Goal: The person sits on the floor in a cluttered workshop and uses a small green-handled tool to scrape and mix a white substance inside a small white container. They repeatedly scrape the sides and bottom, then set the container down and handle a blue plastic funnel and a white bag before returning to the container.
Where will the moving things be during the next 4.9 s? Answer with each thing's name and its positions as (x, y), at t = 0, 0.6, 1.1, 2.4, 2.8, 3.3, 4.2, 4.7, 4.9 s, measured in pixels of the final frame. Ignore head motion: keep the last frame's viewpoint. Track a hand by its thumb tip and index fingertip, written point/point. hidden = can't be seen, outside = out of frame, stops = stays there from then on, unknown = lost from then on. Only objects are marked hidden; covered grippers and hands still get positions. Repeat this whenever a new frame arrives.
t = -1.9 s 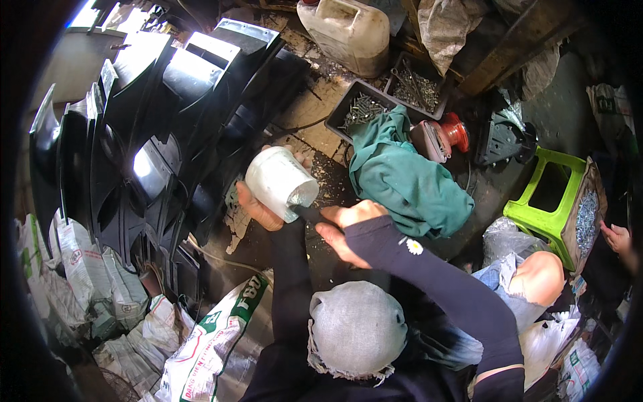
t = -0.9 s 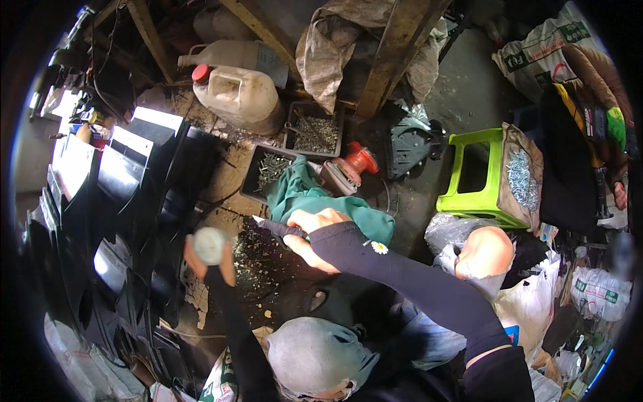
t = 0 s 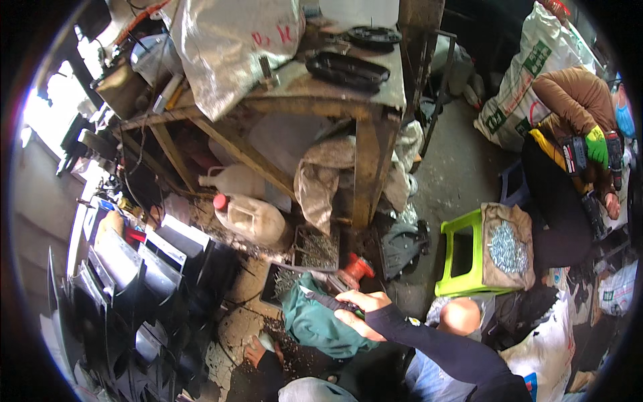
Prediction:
small white plastic container: (266, 344) (288, 332) (398, 349) outside outside (114, 355) (85, 307) stops
green-handled scraping knife: (325, 300) (363, 37) (350, 31) hidden hidden hidden hidden hidden hidden
white bag with red handwriting: (236, 48) (236, 48) (236, 48) (236, 48) (236, 48) (243, 45) (314, 66) (331, 79) (319, 76)
left hand: (264, 340)/(236, 335) (307, 352)/(262, 315) (407, 361)/(377, 320) outside unknown
right hand: (339, 314)/(340, 298) (371, 49)/(376, 41) (361, 29)/(370, 21) outside/(455, 394) (175, 217)/(340, 75) (230, 31)/outside (328, 9)/(350, 23) (355, 24)/(364, 41) (335, 15)/(354, 33)

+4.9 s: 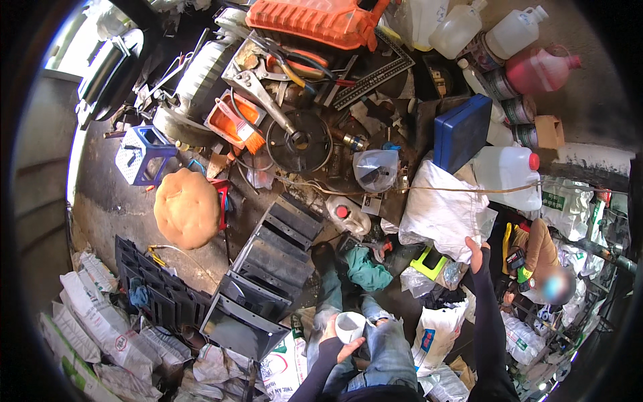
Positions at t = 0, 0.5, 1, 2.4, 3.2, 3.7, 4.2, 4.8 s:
blue plastic tool case: (462, 133) (462, 133) (453, 136) (335, 16) outside stops
worn brown rectangular box: hidden hidden hidden (431, 126) (431, 126) (430, 127) (440, 74) (384, 71)
right hand: (468, 239)/(466, 238) (459, 189)/(474, 160) (451, 147)/(435, 106) outside (417, 51)/(426, 54) (443, 125)/(456, 108) (462, 74)/(448, 75) (450, 158)/(437, 144)

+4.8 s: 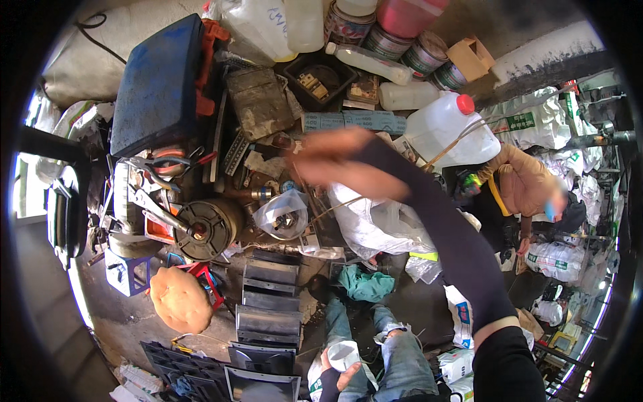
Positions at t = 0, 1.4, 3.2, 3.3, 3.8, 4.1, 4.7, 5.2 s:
small white plastic container: (343, 355) (357, 361) (407, 353) (434, 339) (438, 296) (400, 271) (394, 263) (400, 261)
white bag with red handwriting: (374, 221) (425, 278) (386, 195) stops
left hand: (359, 364)/(331, 349) (372, 367)/(349, 356) (416, 357)/(393, 346) (443, 345)/(418, 332) (389, 288)/(378, 287) (352, 261)/(351, 252) (346, 254)/(343, 247) (368, 262)/(365, 257)
right hand: (326, 182)/(311, 170) (429, 325)/(427, 314) (444, 321)/(439, 310) (441, 342)/(435, 327) (439, 300)/(441, 294) (403, 280)/(405, 272) (400, 265)/(393, 259) (404, 240)/(404, 233)

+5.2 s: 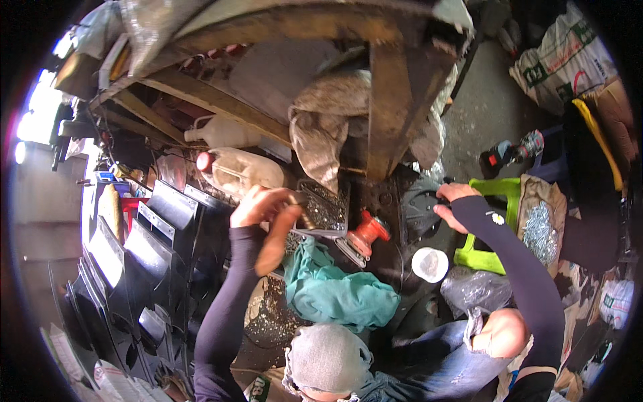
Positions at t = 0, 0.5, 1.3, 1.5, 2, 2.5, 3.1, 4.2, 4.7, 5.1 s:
small metal cylinder: (299, 213) outside outside outside outside hidden hidden hidden hidden hidden
black molded plastic cover: hidden hidden hidden hidden (415, 42) (580, 208) (512, 211) (462, 162) stops
large white woven sack: (430, 136) (430, 136) (430, 136) (430, 136) (430, 136) (430, 136) (430, 136) (430, 136) (417, 91) (409, 88)
left hand: (294, 206)/(287, 189) outside outside/(188, 8) (205, 70)/(208, 77) (411, 212)/(419, 191) (409, 205)/(422, 185) (425, 165)/(441, 143) (407, 174)/(415, 151) (402, 179)/(411, 158) (403, 177)/(411, 155)
right hand: (436, 210)/(439, 197) (428, 209)/(432, 195) (454, 166)/(458, 164) (458, 116)/(463, 117) (455, 39)/(445, 47) (613, 216)/(609, 206) (529, 229)/(539, 235) (416, 194)/(419, 195) (411, 83)/(412, 91) (407, 68)/(403, 64)

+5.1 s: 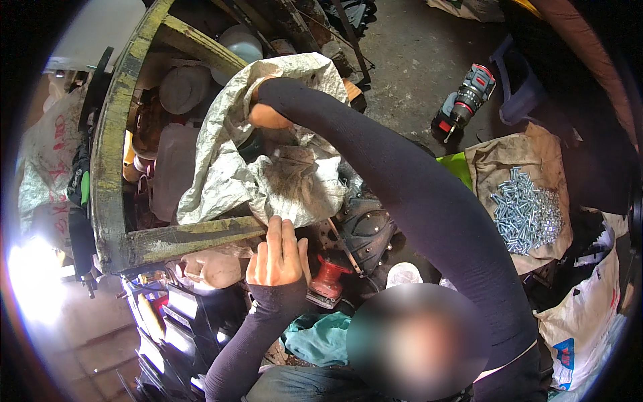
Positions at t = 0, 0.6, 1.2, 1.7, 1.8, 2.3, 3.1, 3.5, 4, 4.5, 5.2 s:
large white woven sack: (263, 146) (261, 150) (290, 225) stops
small green scoop cup: hidden hidden (391, 247) (408, 280) (413, 276) (411, 281) (424, 276) (424, 276) (406, 288) (415, 279) (376, 182)
left hand: (296, 242)/(287, 223) (304, 243)/(289, 222) (374, 284)/(355, 239) (387, 296)/(390, 264) (385, 296)/(387, 267) (378, 304)/(393, 285) (371, 307)/(389, 288) (366, 305)/(379, 288) (372, 307)/(387, 285) (371, 308)/(389, 284) (364, 283)/(364, 261)
right hand: (257, 121)/(260, 111) (279, 136)/(289, 122) (408, 252)/(425, 250) (419, 293)/(429, 285) (420, 292)/(433, 270) (418, 296)/(425, 278) (430, 288)/(438, 270) (434, 286)/(435, 271) (411, 302)/(422, 282) (417, 296)/(430, 276) (400, 188)/(391, 183)

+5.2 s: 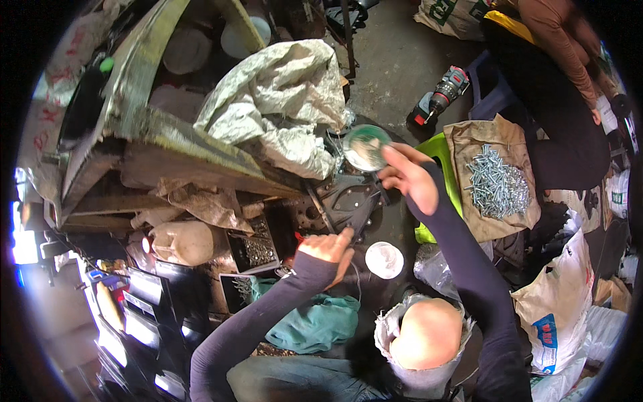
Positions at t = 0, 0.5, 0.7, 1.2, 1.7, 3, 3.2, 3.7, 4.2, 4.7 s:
large white woven sack: (276, 106) (280, 78) (280, 97) (285, 83) (286, 66) (266, 84) (265, 83) (216, 66) (227, 72) (232, 82)
small green scoop cup: (367, 148) (318, 128) (329, 125) (315, 110) hidden hidden hidden hidden hidden hidden
left hand: (348, 254)/(348, 230) (288, 105)/(283, 104) (283, 91)/(275, 95) (259, 47)/(243, 48) (243, 66)/(229, 66) (239, 92)/(232, 58) (251, 74)/(241, 42) (214, 243)/(202, 229) (190, 213)/(165, 205) (192, 219)/(170, 209)
right hand: (389, 152)/(379, 151) (319, 122)/(328, 129) (339, 120)/(347, 129) (319, 102)/(339, 108) (257, 83)/(264, 91) (298, 112)/(302, 64) (290, 110)/(292, 79) (255, 40)/(264, 26) (207, 116)/(206, 105) (259, 120)/(256, 96)

